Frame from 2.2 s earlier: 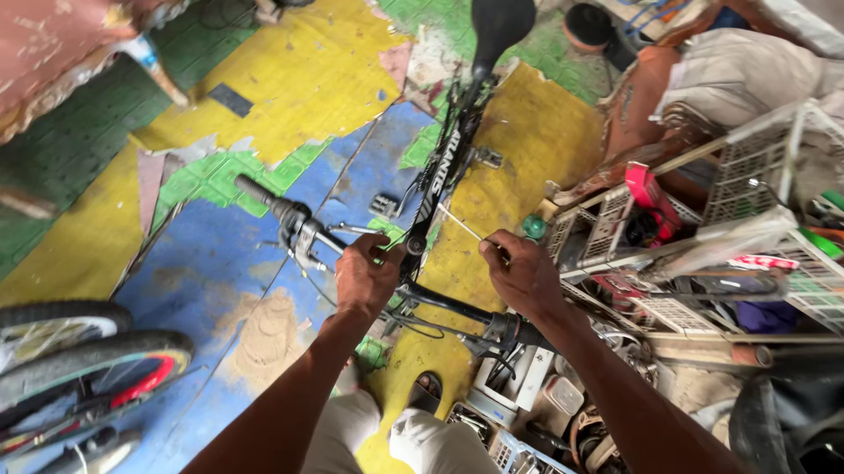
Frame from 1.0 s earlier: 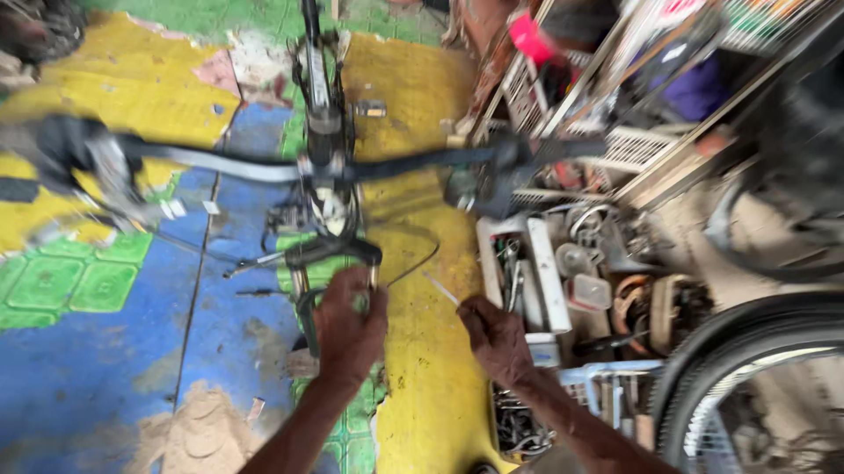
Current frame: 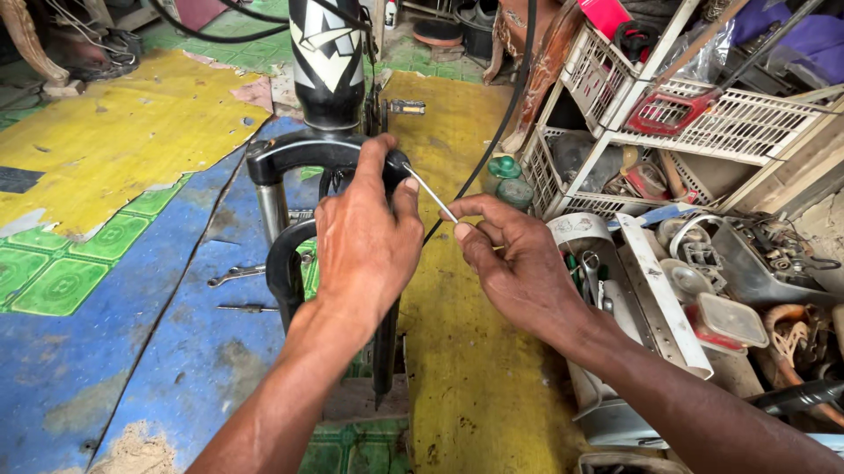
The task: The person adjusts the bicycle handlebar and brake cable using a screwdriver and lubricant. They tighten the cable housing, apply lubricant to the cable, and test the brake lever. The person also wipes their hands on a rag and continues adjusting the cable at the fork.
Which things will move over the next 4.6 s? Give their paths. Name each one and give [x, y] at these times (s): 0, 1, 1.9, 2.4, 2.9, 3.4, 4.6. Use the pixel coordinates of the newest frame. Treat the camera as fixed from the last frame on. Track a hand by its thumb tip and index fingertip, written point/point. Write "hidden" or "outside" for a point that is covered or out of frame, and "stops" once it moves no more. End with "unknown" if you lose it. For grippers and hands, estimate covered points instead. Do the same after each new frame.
thin bent metal rod: [448, 213] [459, 199] [467, 174] [448, 177] [447, 179] [440, 189] [482, 155]
right hand: [458, 235]/[447, 219] [476, 218]/[460, 204] [485, 193]/[468, 169] [469, 192]/[439, 175] [463, 198]/[433, 179] [455, 209]/[427, 181] [506, 168]/[490, 157]

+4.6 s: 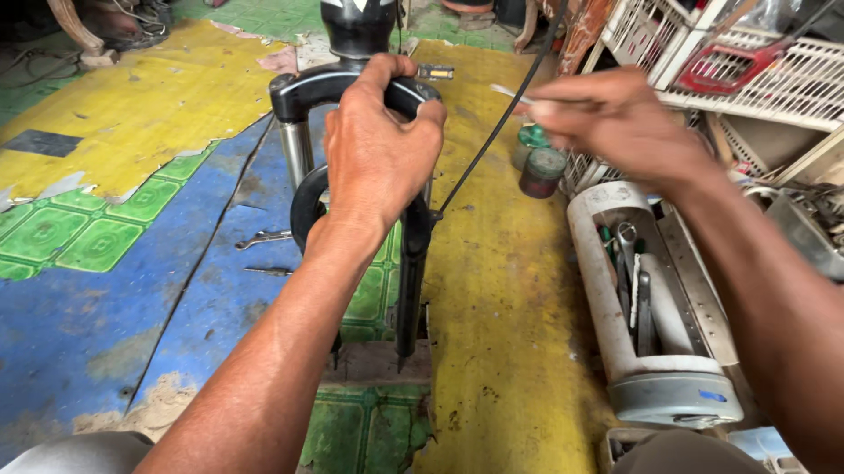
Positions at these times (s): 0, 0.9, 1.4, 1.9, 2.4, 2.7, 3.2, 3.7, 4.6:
thin bent metal rod: [521, 99] [469, 113] [459, 122] [462, 116] [455, 131] stops
left hand: [431, 107]/[416, 70] [435, 118]/[412, 74] [430, 120]/[413, 73] [431, 117]/[415, 73] [426, 118]/[412, 76] [426, 119]/[414, 76] [422, 113]/[411, 71] [426, 89]/[413, 75] [424, 96]/[415, 77]
right hand: [548, 111]/[529, 101] [480, 137]/[448, 99] [467, 142]/[438, 99] [509, 149]/[441, 99] [464, 148]/[436, 96] [466, 155]/[439, 101] [466, 157]/[438, 101] [491, 159]/[448, 106] [485, 146]/[455, 103]

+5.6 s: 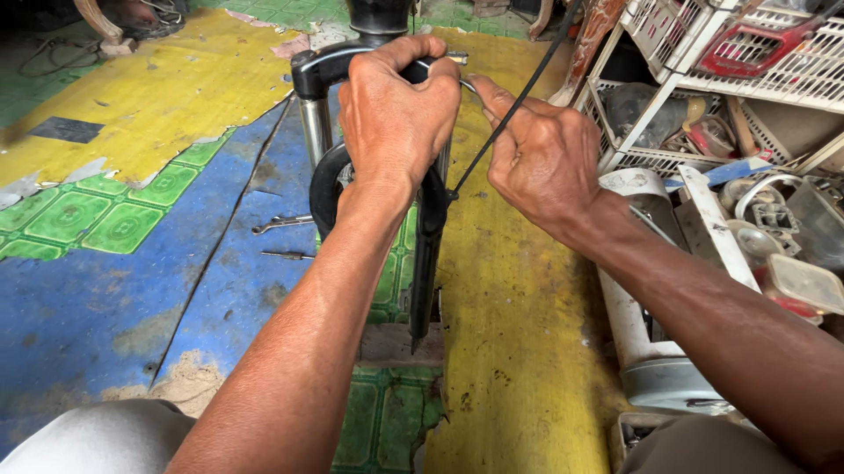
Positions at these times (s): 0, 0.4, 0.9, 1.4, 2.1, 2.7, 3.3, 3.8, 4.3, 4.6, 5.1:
thin bent metal rod: [475, 92] [485, 94] [475, 111] [486, 96] [483, 100] [477, 106] [477, 106] [480, 100] [477, 111] [483, 97] [482, 97]
right hand: [507, 122]/[480, 76] [505, 118]/[483, 99] [484, 128]/[463, 86] [506, 117]/[473, 93] [515, 132]/[484, 121] [486, 122]/[469, 92] [488, 133]/[468, 106] [495, 114]/[478, 114] [483, 126]/[463, 119] [500, 115]/[491, 98] [506, 120]/[483, 101]

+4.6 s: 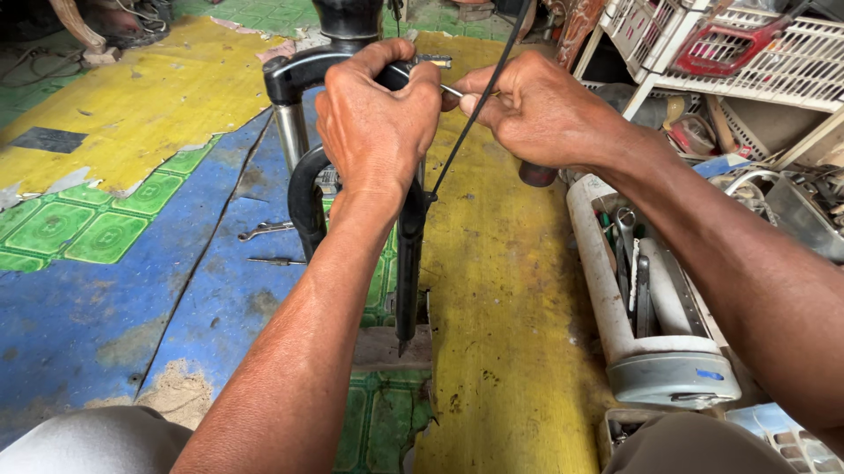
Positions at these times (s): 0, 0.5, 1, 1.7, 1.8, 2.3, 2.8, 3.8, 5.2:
thin bent metal rod: [458, 93] [457, 93] [458, 96] [532, 222] [531, 221] [456, 93] [452, 91] [447, 97] [451, 84]
right hand: [474, 111]/[466, 95] [481, 115]/[458, 97] [477, 114]/[454, 101] [450, 116]/[442, 131] [450, 119]/[441, 134] [465, 104]/[436, 84] [475, 115]/[443, 85] [466, 125]/[438, 97] [466, 105]/[440, 78]

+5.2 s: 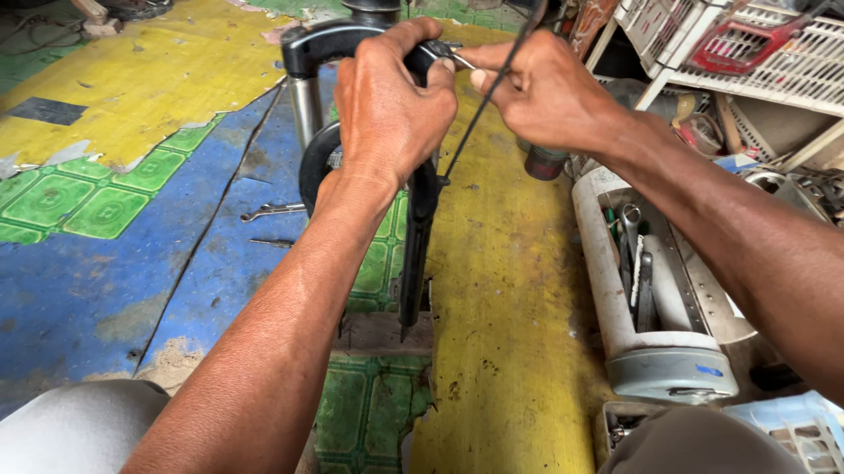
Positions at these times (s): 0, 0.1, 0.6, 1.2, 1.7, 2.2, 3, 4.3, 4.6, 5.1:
thin bent metal rod: [470, 66] [467, 65] [467, 62] [461, 59] [458, 60] [474, 98] [499, 159] [490, 114] [488, 122] [482, 116]
right hand: [484, 88]/[459, 60] [481, 87]/[463, 60] [497, 79]/[470, 60] [473, 76]/[463, 63] [469, 66]/[471, 87] [466, 58]/[481, 87] [458, 58]/[452, 84] [452, 51]/[446, 41] [446, 51]/[445, 41] [433, 46]/[443, 39]

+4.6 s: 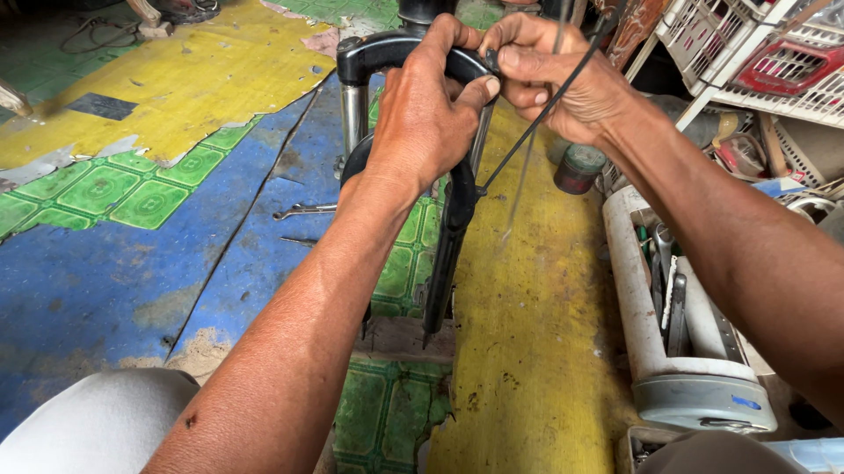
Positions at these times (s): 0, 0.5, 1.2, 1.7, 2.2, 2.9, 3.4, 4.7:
thin bent metal rod: [533, 136] [527, 129] [549, 132] [567, 152] [576, 169] [623, 214] [628, 218] [589, 250]
small round black fork cap: [492, 59] [483, 57] [506, 54] [548, 83] [545, 91] [587, 145] [591, 155] [540, 194]
left hand: [493, 85]/[475, 45] [492, 89]/[474, 44] [490, 88]/[471, 47] [482, 89]/[488, 57] [493, 121]/[483, 62] [567, 137]/[579, 153] [570, 139]/[577, 150] [496, 80]/[469, 95]
right hand: [496, 65]/[495, 54] [484, 59]/[494, 52] [518, 55]/[500, 42] [559, 71]/[547, 79] [565, 97]/[537, 76] [589, 155]/[593, 128] [599, 163]/[596, 142] [544, 190]/[533, 185]

